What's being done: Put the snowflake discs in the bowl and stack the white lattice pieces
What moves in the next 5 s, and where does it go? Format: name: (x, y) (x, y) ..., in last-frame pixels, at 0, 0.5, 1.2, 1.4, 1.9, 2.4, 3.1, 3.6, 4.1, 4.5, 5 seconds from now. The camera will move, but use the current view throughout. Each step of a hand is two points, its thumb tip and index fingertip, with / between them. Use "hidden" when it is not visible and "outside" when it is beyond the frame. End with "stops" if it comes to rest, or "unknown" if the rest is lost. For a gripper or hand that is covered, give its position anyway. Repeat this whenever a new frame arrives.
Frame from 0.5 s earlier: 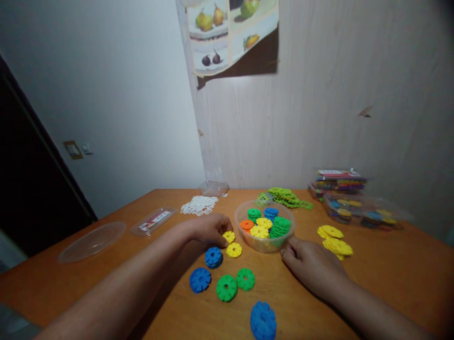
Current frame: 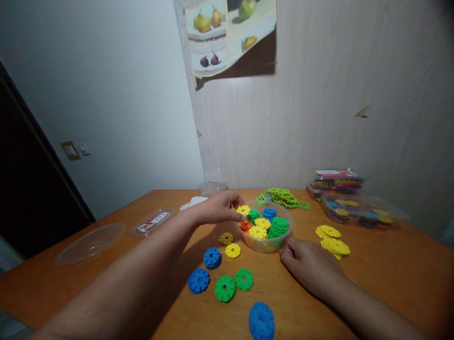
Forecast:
yellow snowflake disc: (243, 210) (262, 222) (262, 222) (262, 222) (262, 222) hidden hidden hidden hidden hidden hidden
yellow snowflake disc: (226, 238) (226, 238) (228, 238) (224, 232) (243, 209) (262, 221) stops
yellow snowflake disc: hidden hidden hidden (226, 239) (226, 239) (226, 239) (226, 239) (228, 238) (227, 239) (226, 239) (235, 207)
left hand: (243, 219)/(240, 210) (242, 212)/(241, 208) (223, 248)/(228, 243) (220, 241)/(224, 235) (242, 217)/(240, 212) (253, 215)/(255, 208) (226, 218)/(230, 216) (222, 245)/(223, 241) (223, 249)/(228, 244) (221, 249)/(226, 242) (232, 213)/(233, 208)

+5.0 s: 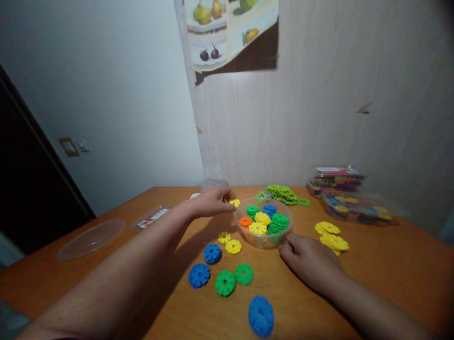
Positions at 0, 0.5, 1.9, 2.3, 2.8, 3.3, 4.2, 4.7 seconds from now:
yellow snowflake disc: (235, 203) (262, 217) stops
blue snowflake disc: (261, 315) (261, 315) (261, 315) (261, 315) (261, 315) (261, 315) (263, 314) (267, 287)
left hand: (232, 209)/(233, 204) (258, 212)/(257, 205) (211, 214)/(211, 224) stops
right hand: (285, 245)/(291, 256) (285, 244)/(292, 255) (283, 258)/(302, 268) (258, 273)/(263, 281) (224, 263)/(226, 254) (259, 245)/(263, 253) (263, 333)/(262, 296) (268, 300)/(268, 289)

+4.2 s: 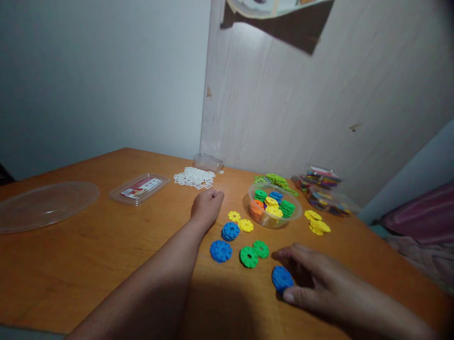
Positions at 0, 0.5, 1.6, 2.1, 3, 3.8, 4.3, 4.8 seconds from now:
yellow snowflake disc: (245, 225) (245, 225) (245, 225) (245, 225) (244, 225) (247, 220) (258, 198) (255, 202)
blue snowflake disc: (282, 279) (279, 258) stops
right hand: (287, 292)/(277, 265) (281, 268)/(279, 259) (323, 230)/(320, 229) (318, 230)/(317, 227) (251, 234)/(251, 231) (251, 227)/(253, 220) (265, 200)/(265, 192) (269, 207)/(264, 209)

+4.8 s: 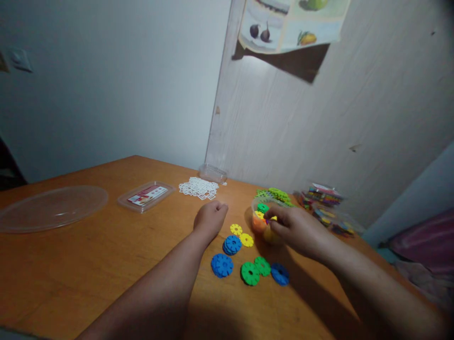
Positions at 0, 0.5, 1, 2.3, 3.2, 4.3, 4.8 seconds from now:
right hand: (273, 222)/(267, 224) (270, 215)/(261, 214) (272, 213)/(265, 216) (256, 246)/(259, 241) (260, 241)/(257, 240) (246, 252)/(251, 247) (246, 253)/(251, 242)

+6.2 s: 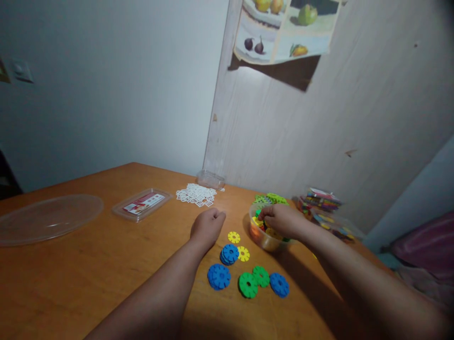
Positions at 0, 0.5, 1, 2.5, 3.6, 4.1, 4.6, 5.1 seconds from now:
left hand: (223, 213)/(218, 225) (224, 213)/(218, 225) (224, 213)/(218, 226) (224, 214)/(219, 226) (225, 214)/(219, 227) (227, 224)/(229, 227) (229, 234)/(230, 234) (229, 240)/(231, 234)
right hand: (269, 220)/(260, 222) (267, 224)/(260, 227) (266, 229)/(261, 231) (255, 250)/(254, 253) (260, 221)/(258, 224) (249, 253)/(241, 250) (244, 252)/(242, 253) (244, 248)/(242, 244)

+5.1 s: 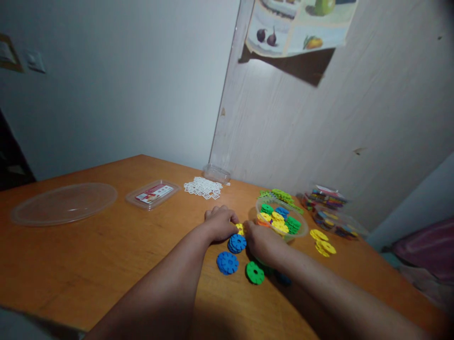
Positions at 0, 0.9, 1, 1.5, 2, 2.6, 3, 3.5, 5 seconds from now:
yellow snowflake disc: (240, 229) (257, 220) (265, 211) (277, 216) stops
blue snowflake disc: (283, 278) (283, 278) (283, 278) (283, 278) (283, 278) (290, 267) (293, 211) (283, 211) hidden
left hand: (235, 231)/(237, 226) (234, 218)/(234, 222) stops
right hand: (249, 239)/(247, 236) (263, 222)/(264, 228) (273, 211)/(276, 218) (274, 211)/(277, 216) (298, 254)/(302, 260) (294, 278)/(288, 270) (294, 215)/(292, 210) (295, 214)/(296, 215) (288, 208)/(293, 207)

